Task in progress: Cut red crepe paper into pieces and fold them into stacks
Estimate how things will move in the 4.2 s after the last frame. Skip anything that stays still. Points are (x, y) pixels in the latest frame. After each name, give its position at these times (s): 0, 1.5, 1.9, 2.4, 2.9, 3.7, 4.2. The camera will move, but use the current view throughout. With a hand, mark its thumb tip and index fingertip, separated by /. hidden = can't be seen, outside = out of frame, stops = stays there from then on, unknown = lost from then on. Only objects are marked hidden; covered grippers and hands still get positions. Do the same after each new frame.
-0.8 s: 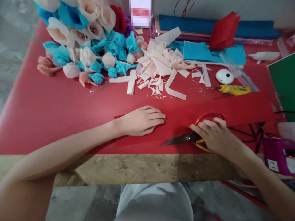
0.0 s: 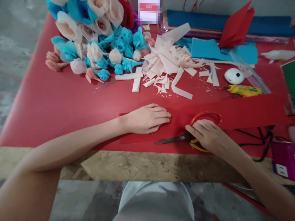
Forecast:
scissors with red and yellow handles: (187, 137) (177, 137) (178, 138) (170, 137) (168, 140) (167, 139) (157, 137)
long red crepe paper strip: (187, 120) (192, 117) (192, 118) (193, 117) (193, 118) (184, 120) (179, 121)
left hand: (161, 125)/(170, 123) (160, 125)/(169, 121) (160, 125)/(169, 122) (160, 123)/(171, 120) (160, 124)/(170, 121) (140, 128)/(136, 126) (140, 129)/(137, 125)
right hand: (196, 132)/(186, 126) (187, 131)/(176, 127) (187, 131)/(179, 129) (179, 132)/(171, 126) (177, 134)/(172, 132) (179, 133)/(169, 127) (167, 131)/(159, 126)

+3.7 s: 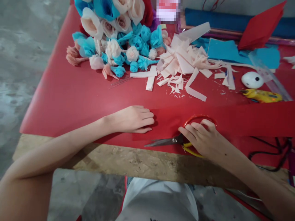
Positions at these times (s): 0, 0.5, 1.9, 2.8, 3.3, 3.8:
scissors with red and yellow handles: (180, 139) (169, 137) (167, 150) (180, 89) stops
long red crepe paper strip: (198, 122) (193, 123) (192, 123) (173, 124) (170, 125) (173, 125)
left hand: (152, 127)/(147, 124) (152, 127)/(148, 124) (152, 125)/(149, 123) (128, 118)/(120, 124) unknown
right hand: (191, 134)/(180, 128) (179, 131)/(171, 127) (180, 143)/(170, 139) (196, 94)/(183, 84) (178, 135)/(178, 126) (176, 156)/(170, 148)

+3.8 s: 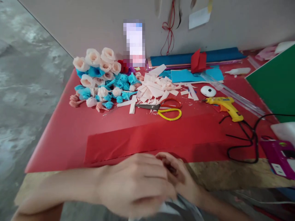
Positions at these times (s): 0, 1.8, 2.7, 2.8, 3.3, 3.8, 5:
long red crepe paper strip: (153, 138) (153, 143) (146, 145) stops
left hand: (167, 195)/(169, 196) (150, 157)/(161, 150) (129, 153)/(136, 151) (127, 153)/(133, 151) (127, 156)/(134, 153) (123, 148)/(132, 141) (124, 149)/(131, 141)
right hand: (159, 165)/(154, 159) (192, 143)/(192, 126) (171, 151)/(160, 137) (171, 151)/(160, 138) (170, 152)/(163, 139) stops

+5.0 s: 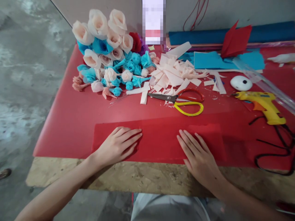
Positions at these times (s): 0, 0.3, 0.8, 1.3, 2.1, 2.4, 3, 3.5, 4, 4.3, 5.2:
long red crepe paper strip: (158, 141) (157, 142) (164, 141) (169, 140) (167, 141) (167, 141) (163, 136) (161, 137) (161, 137) (158, 138) (161, 139)
left hand: (133, 143)/(142, 135) (134, 142)/(142, 136) (136, 142)/(143, 137) (146, 139)/(142, 140) (147, 138)/(143, 141) (145, 139)/(142, 139) (140, 149)/(149, 137) (135, 142)/(149, 135) (135, 138)/(150, 134) (124, 138)/(135, 136) (131, 138)/(134, 137)
right hand: (185, 153)/(177, 137) (179, 156)/(177, 137) (199, 154)/(207, 132) (218, 147)/(219, 130) (215, 145)/(218, 134) (225, 135)/(225, 131) (225, 134)/(217, 131) (224, 132)/(216, 130) (222, 133)/(215, 132) (213, 135)/(204, 133) (205, 151)/(201, 136)

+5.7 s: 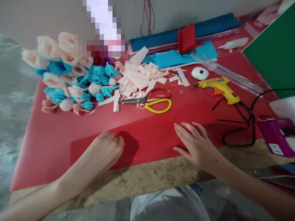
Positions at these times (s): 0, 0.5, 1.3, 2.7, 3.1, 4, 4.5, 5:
left hand: (116, 142)/(116, 148) (126, 140)/(120, 145) (157, 132)/(163, 129) (160, 139)/(167, 127) (161, 139)/(167, 127) (160, 138)/(167, 127) (154, 129)/(160, 125) (154, 128)/(160, 125)
right hand: (175, 145)/(174, 130) (173, 143)/(174, 130) (173, 119)/(176, 118) (178, 135)/(173, 119) (174, 130)/(170, 113) (190, 155)/(184, 150) (173, 130)/(180, 132) (171, 128)/(176, 125)

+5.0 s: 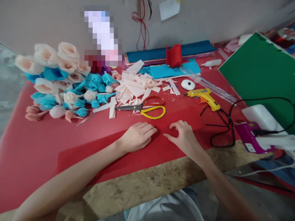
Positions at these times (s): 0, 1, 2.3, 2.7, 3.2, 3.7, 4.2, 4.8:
long red crepe paper strip: (134, 147) (137, 146) (133, 146) (136, 144) (126, 149) stops
left hand: (150, 134)/(156, 131) (147, 142)/(149, 123) (143, 158)/(150, 154) (141, 152)/(148, 149) (133, 153)/(145, 149) (132, 153)/(143, 148) stops
right hand: (165, 133)/(170, 130) (184, 102)/(184, 99) (180, 110)/(178, 111) (201, 118)/(195, 114) (163, 150)/(148, 138) (157, 152)/(146, 141) (153, 152)/(142, 143) (151, 153)/(141, 142)

